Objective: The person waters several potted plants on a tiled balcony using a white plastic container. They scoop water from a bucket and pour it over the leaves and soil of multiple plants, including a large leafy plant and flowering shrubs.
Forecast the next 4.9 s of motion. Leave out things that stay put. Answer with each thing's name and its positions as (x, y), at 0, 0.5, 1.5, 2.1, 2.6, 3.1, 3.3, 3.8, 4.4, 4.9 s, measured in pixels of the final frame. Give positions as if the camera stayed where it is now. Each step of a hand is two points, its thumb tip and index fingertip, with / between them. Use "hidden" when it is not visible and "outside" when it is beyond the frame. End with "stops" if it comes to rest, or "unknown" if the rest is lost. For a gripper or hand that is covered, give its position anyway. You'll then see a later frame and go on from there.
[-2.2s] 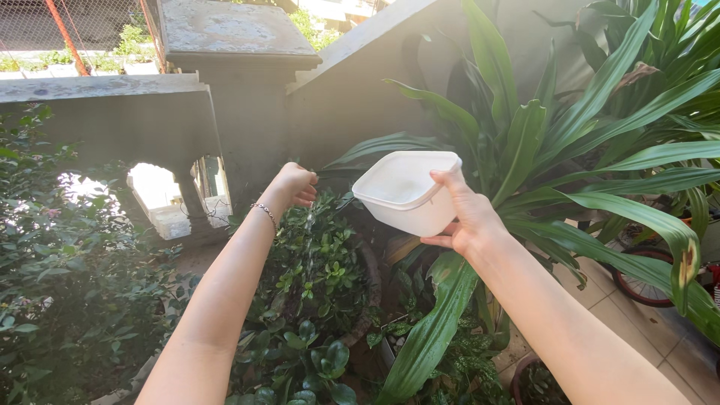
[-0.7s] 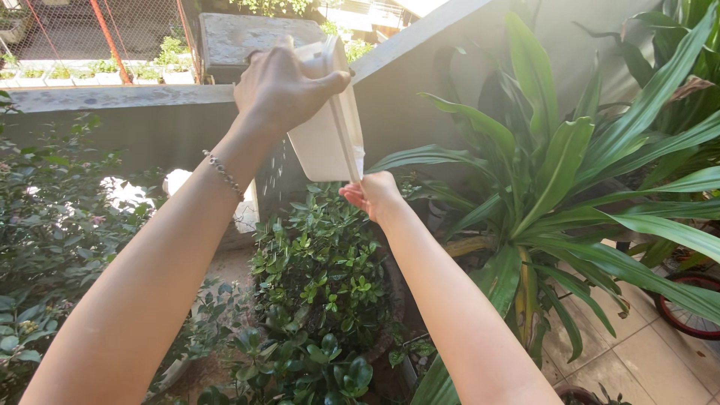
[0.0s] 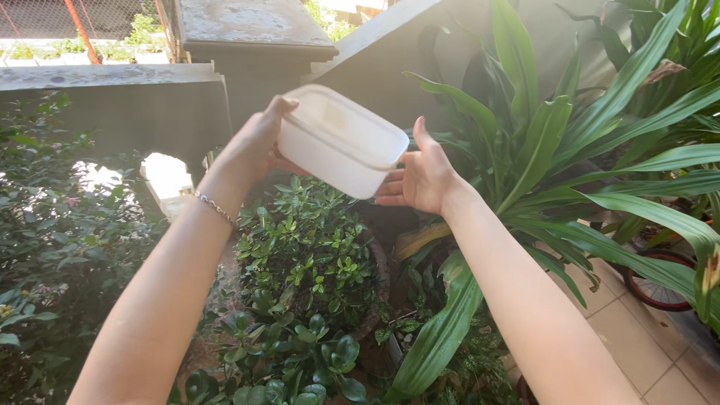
white plastic container: (341, 142) (384, 171) (384, 141) (411, 190) (421, 152) (444, 225) (469, 294) outside outside outside
left hand: (292, 102)/(304, 116) (327, 161)/(339, 172) (333, 157)/(341, 164) (351, 194)/(353, 197) (377, 185)/(377, 169) (388, 222)/(393, 195) (389, 274)/(400, 254) outside outside outside
right hand: (417, 123)/(375, 161) (405, 148)/(414, 158) (396, 124)/(430, 124) (435, 162)/(445, 177) (406, 191)/(447, 129) (489, 229)/(492, 226) (535, 304)/(501, 300) outside outside unknown

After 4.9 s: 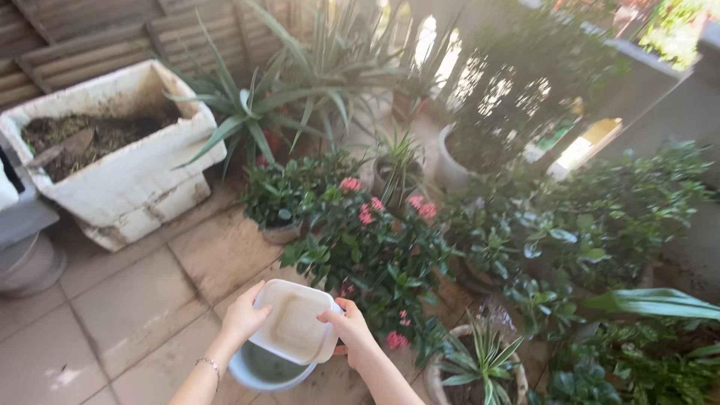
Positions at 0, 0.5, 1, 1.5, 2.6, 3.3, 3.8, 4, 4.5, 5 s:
white plastic container: (295, 322) (282, 324) (298, 316) (284, 343) (429, 288) (528, 228) (542, 190) (546, 179) (550, 155) (607, 134)
left hand: (271, 306)/(262, 282) (262, 336)/(255, 318) (267, 355)/(262, 339) (270, 360)/(258, 345) (421, 281)/(418, 283) (514, 229)/(501, 233) (536, 184)/(515, 194) (542, 174)/(522, 185) (545, 161)/(538, 165) (607, 128)/(578, 141)
right hand: (323, 316)/(338, 300) (294, 325)/(319, 304) (294, 342)/(310, 311) (296, 363)/(303, 352) (464, 312)/(452, 286) (594, 257)/(582, 251) (611, 182)/(612, 175) (612, 165)/(608, 158) (626, 125)/(621, 118) (639, 109)/(628, 111)

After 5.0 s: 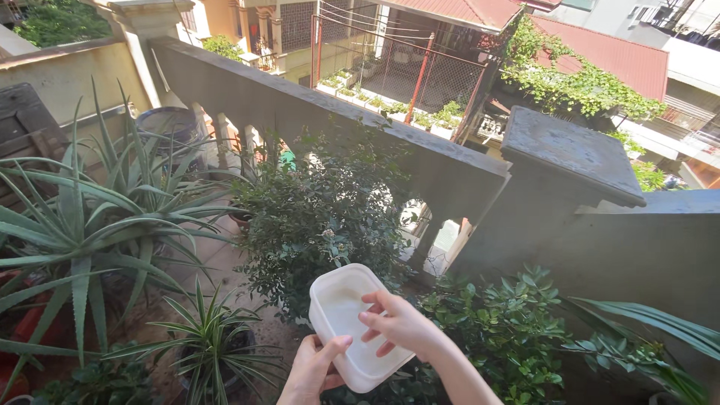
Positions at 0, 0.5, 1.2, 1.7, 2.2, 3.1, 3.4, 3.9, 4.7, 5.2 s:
white plastic container: (358, 326) (404, 259) (406, 237) (400, 241) (404, 240) (388, 232) (379, 226) (370, 202) (396, 171) (400, 121)
left hand: (345, 336)/(334, 337) (395, 258)/(398, 261) (395, 233)/(400, 243) (394, 238)/(398, 244) (392, 234)/(396, 246) (377, 228)/(380, 238) (367, 221)/(370, 232) (356, 198)/(357, 210) (329, 159)/(339, 177) (352, 110)/(357, 112)
right hand: (361, 315)/(363, 300) (409, 239)/(405, 242) (380, 148)/(380, 152) (406, 242)/(409, 250) (403, 113)/(408, 113) (385, 166)/(378, 179) (355, 129)/(350, 134) (402, 164)/(400, 174) (434, 168)/(424, 175) (434, 102)/(430, 119)

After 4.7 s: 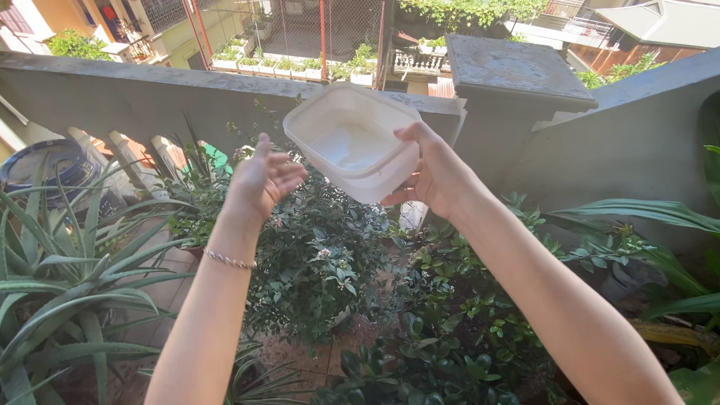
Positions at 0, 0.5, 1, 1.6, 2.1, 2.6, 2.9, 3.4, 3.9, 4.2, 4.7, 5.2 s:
white plastic container: (354, 141) (342, 76) (375, 86) (402, 125) (426, 155) (377, 97) (346, 67) (348, 85) (305, 111) (335, 121) (419, 154) (431, 185)
left hand: (269, 142)/(287, 159) (278, 71)/(285, 72) (314, 114)/(318, 122) (337, 129)/(337, 146) (350, 152)/(351, 157) (286, 113)/(289, 117) (296, 74)/(305, 76) (290, 111)/(294, 115) (261, 129)/(269, 136) (280, 145)/(281, 146) (354, 155)/(353, 154) (380, 189)/(391, 193)
right hand: (400, 128)/(388, 136) (380, 42)/(377, 64) (435, 52)/(422, 77) (459, 93)/(437, 118) (499, 135)/(457, 149) (429, 66)/(417, 85) (386, 36)/(386, 60) (382, 53)/(381, 72) (341, 79)/(344, 101) (390, 101)/(364, 125) (481, 148)/(445, 155) (485, 190)/(456, 189)

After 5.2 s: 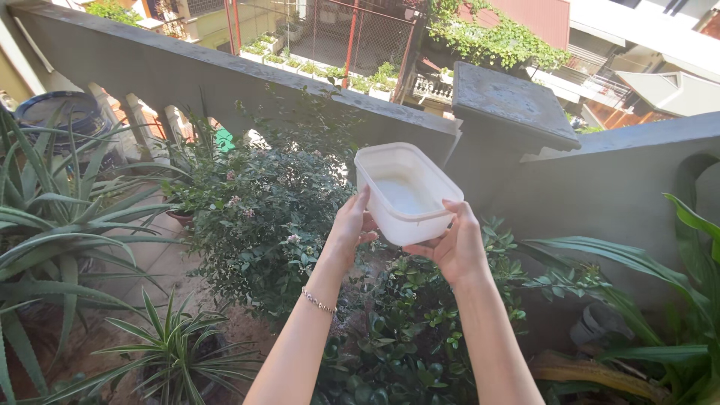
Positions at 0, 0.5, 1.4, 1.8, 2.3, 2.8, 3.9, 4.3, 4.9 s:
white plastic container: (407, 192) (343, 207) (343, 215) (340, 213) (324, 208) (332, 209) (329, 201) (338, 205) (342, 213)
left hand: (363, 188)/(373, 196) (324, 215)/(304, 204) (336, 222)/(304, 217) (331, 220)/(300, 215) (329, 219)/(287, 213) (326, 217)/(291, 210) (326, 207)/(293, 204) (333, 211)/(299, 209) (339, 218)/(305, 213)
right hand: (449, 201)/(429, 199) (378, 219)/(372, 216) (349, 145)/(339, 137) (335, 79)/(345, 85) (329, 203)/(323, 205) (337, 53)/(346, 61) (302, 126)/(293, 128) (304, 130)/(306, 136) (329, 178)/(331, 185)

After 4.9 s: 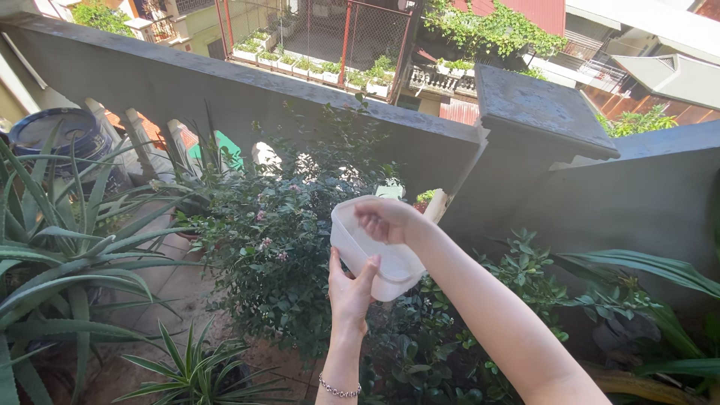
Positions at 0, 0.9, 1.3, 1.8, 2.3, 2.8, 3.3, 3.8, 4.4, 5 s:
white plastic container: (377, 249) (383, 252) (391, 257) (392, 258) (428, 282) (460, 294) (435, 242) (413, 187) (398, 140) (409, 153)
left hand: (377, 259)/(334, 247) (384, 269)/(338, 252) (388, 271)/(347, 252) (387, 273)/(344, 251) (423, 298)/(377, 272) (455, 313)/(407, 280) (424, 257)/(389, 232) (342, 175)/(353, 192) (328, 159)/(312, 156) (299, 162)/(301, 168)
right hand: (357, 205)/(358, 212) (380, 237)/(387, 247) (356, 162)/(347, 170) (355, 173)/(349, 172) (413, 246)/(409, 238) (482, 274)/(471, 254) (507, 239)/(479, 235) (458, 194)/(440, 193) (422, 129)/(434, 135) (450, 141)/(438, 153)

